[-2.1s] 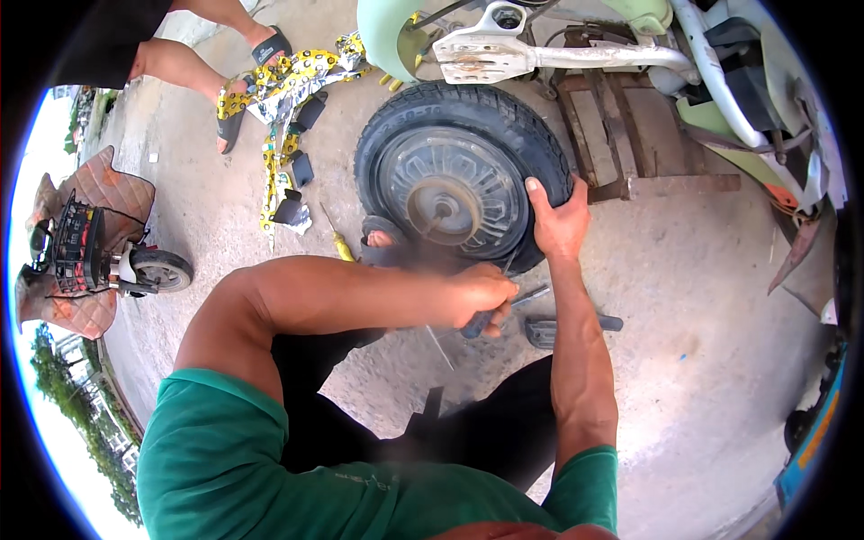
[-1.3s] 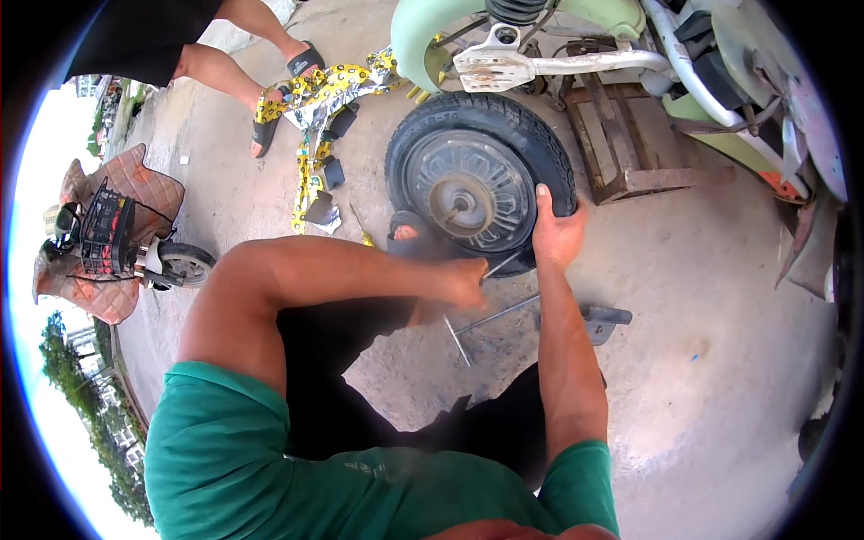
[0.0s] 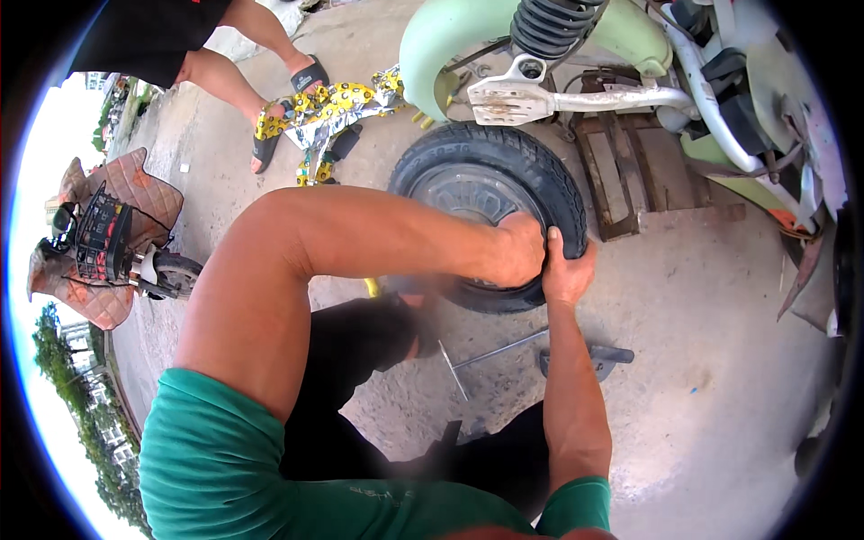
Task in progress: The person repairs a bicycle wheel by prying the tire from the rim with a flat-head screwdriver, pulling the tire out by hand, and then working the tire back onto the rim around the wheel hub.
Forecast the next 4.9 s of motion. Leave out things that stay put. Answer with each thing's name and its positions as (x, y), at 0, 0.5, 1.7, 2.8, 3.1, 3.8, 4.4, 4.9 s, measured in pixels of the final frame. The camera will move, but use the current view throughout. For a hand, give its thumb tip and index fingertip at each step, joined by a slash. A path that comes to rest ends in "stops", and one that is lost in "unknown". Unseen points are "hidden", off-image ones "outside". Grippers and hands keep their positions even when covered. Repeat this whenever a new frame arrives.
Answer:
blue-handled flat-head screwdriver: hidden hidden (489, 322) (482, 328) (435, 319) hidden hidden hidden
left hand: (504, 262)/(501, 255) (505, 255)/(503, 249) (499, 341)/(488, 339) (500, 330)/(496, 340) (413, 332)/(418, 313) (420, 202)/(391, 196) (417, 234)/(404, 240) (414, 223)/(396, 212)
right hand: (548, 226)/(580, 231) (550, 229)/(582, 234) (542, 223)/(577, 235) (549, 243)/(578, 251) (548, 244)/(579, 251) (556, 212)/(592, 208) (536, 186)/(579, 171) (547, 200)/(592, 202)

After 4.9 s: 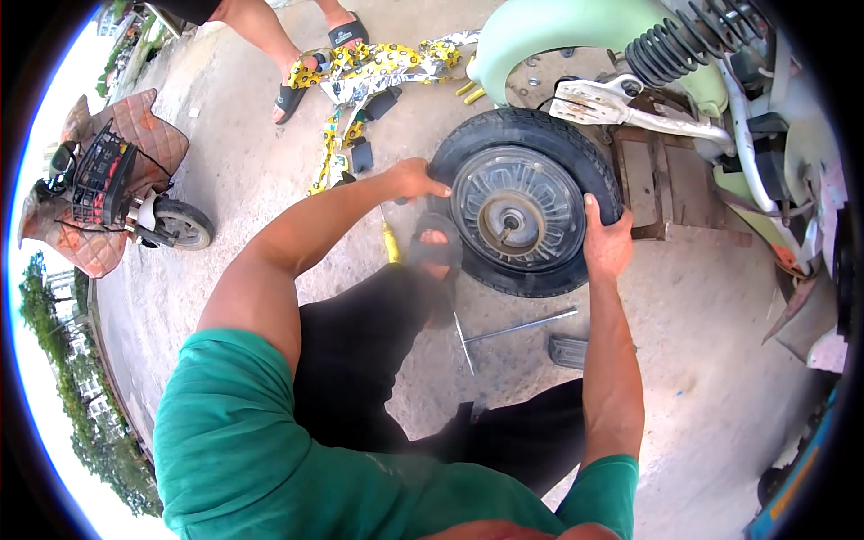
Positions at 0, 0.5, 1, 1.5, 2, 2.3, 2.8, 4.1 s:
blue-handled flat-head screwdriver: hidden (407, 147) (540, 232) (547, 236) (549, 235) (546, 277) (540, 325) hidden
left hand: (446, 194)/(425, 180) (404, 161)/(404, 147) (523, 221)/(531, 214) (538, 228)/(542, 218) (543, 240)/(532, 227) (525, 290)/(513, 285) (543, 339)/(537, 332) (535, 252)/(544, 238)

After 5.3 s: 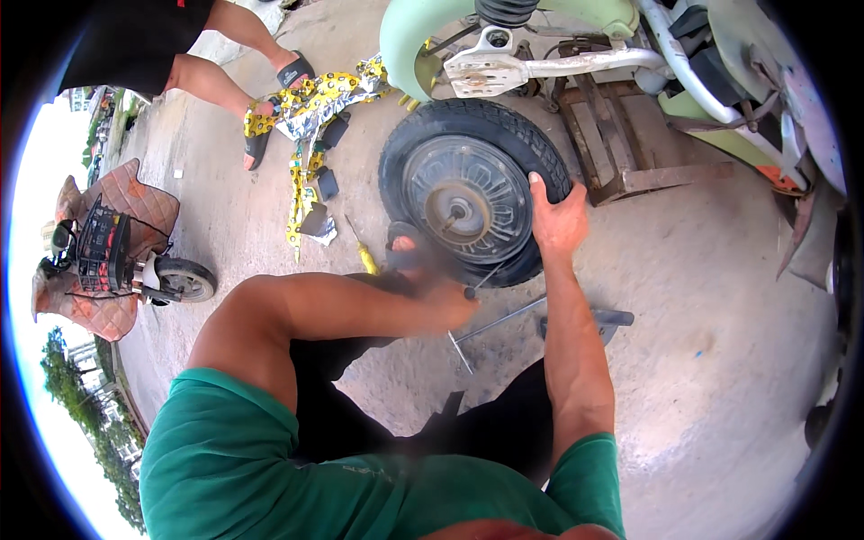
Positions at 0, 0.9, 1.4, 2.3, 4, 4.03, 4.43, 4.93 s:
blue-handled flat-head screwdriver: (473, 290) (499, 308) (438, 344) (387, 200) (374, 187) (375, 186) (356, 171) (512, 197)
left hand: (479, 304)/(466, 305) (510, 326)/(504, 332) (416, 360)/(405, 359) (410, 222)/(403, 223) (404, 196)/(395, 195) (402, 197)/(393, 195) (367, 181)/(363, 174) (498, 195)/(507, 187)
right hand: (532, 178)/(574, 183) (538, 227)/(552, 234) (538, 234)/(549, 239) (557, 167)/(577, 168) (541, 158)/(566, 152) stops

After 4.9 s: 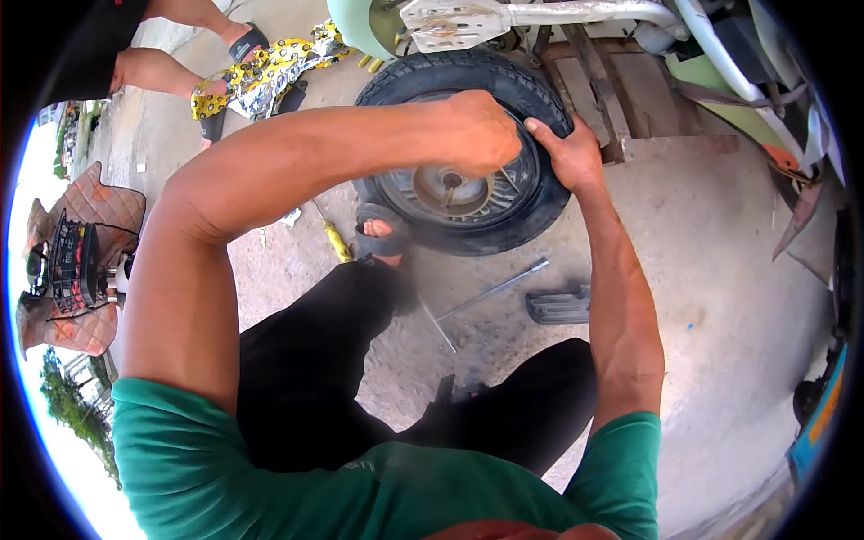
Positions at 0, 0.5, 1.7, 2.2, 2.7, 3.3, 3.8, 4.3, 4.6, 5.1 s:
blue-handled flat-head screwdriver: (497, 165) (506, 178) (550, 253) (533, 265) (457, 243) (498, 208) (492, 239) (487, 265) (504, 278) (500, 277)
left hand: (480, 163)/(491, 153) (494, 176)/(502, 169) (568, 255)/(568, 269) (548, 260)/(544, 276) (450, 258)/(448, 231) (493, 193)/(497, 189) (481, 237)/(485, 224) (499, 276)/(489, 282) (520, 283)/(515, 285) (513, 284)/(507, 285)
right hand: (530, 123)/(551, 118) (527, 123)/(554, 118) (515, 122)/(554, 118) (533, 147)/(577, 153) (543, 160)/(584, 163) (540, 157)/(580, 161) (540, 157)/(580, 162) (539, 157)/(579, 162) (542, 155)/(581, 162) (542, 182)/(565, 193)

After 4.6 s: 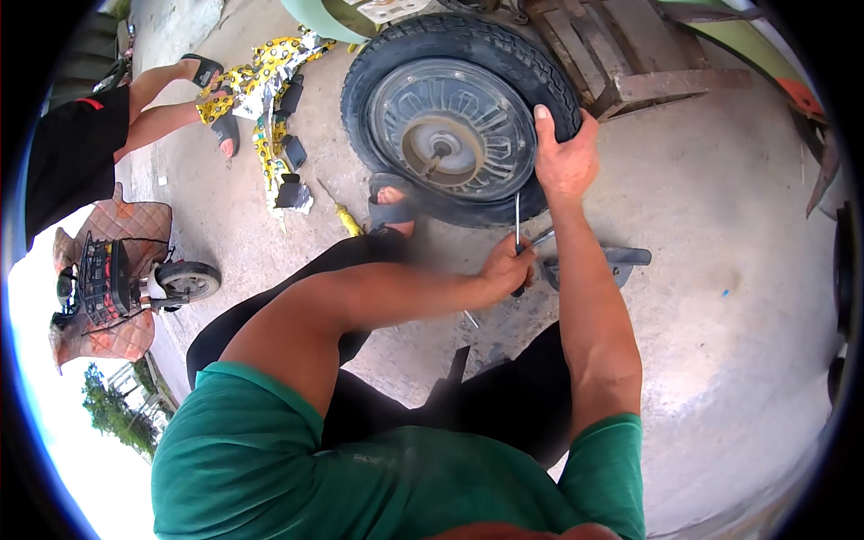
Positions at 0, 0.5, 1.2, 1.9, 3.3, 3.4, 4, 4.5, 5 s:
blue-handled flat-head screwdriver: (518, 246) (514, 244) (313, 145) (353, 112) (368, 76) (364, 76) (363, 77) hidden hidden
left hand: (535, 249)/(531, 251) (528, 250)/(522, 252) (346, 157)/(334, 155) (391, 128)/(354, 121) (389, 100)/(367, 81) (389, 101)/(366, 82) (392, 100)/(371, 82) (391, 103)/(372, 99) (386, 102)/(371, 104)
right hand: (535, 110)/(582, 113) (542, 139)/(572, 150) (538, 135)/(570, 146) (551, 128)/(579, 142) (565, 170)/(608, 181) (567, 171)/(611, 174) (389, 172)/(421, 150) (346, 130)/(355, 129) (341, 132)/(346, 133)

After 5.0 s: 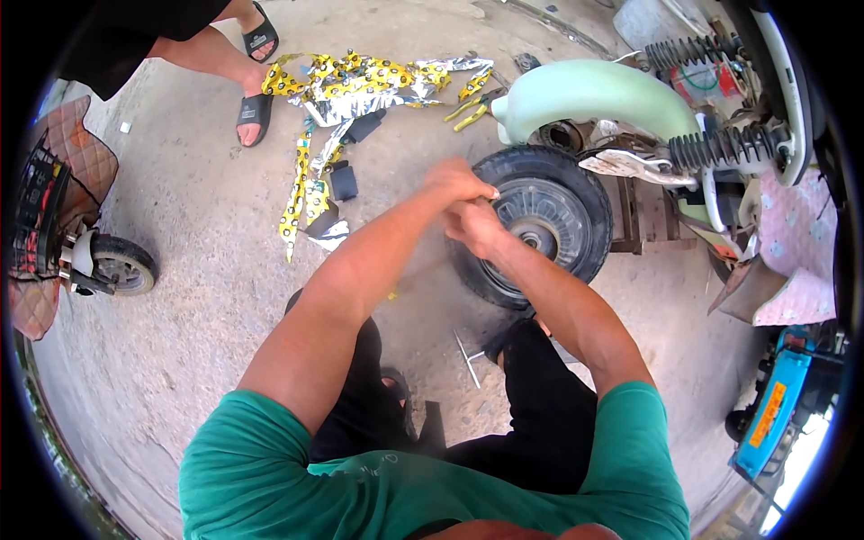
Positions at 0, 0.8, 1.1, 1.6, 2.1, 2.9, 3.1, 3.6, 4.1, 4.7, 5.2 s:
blue-handled flat-head screwdriver: hidden (494, 275) (550, 236) (533, 216) (522, 219) (475, 245) (457, 220) (458, 233) (465, 245) (544, 245) (525, 222)
left hand: (496, 194)/(465, 183) (498, 196)/(479, 166) (501, 199)/(493, 170) (495, 198)/(490, 168) (496, 198)/(489, 168) (497, 201)/(494, 175) (503, 201)/(498, 173) (510, 196)/(495, 171) (516, 191)/(491, 168) stops
right hand: (448, 197)/(446, 199) (529, 301)/(526, 306) (592, 250)/(579, 249) (572, 227)/(566, 218) (546, 222)/(545, 224) (464, 231)/(464, 234) (438, 215)/(437, 217) (433, 231)/(439, 227) (447, 245)/(450, 243) (550, 254)/(545, 246) (532, 229)/(541, 223)

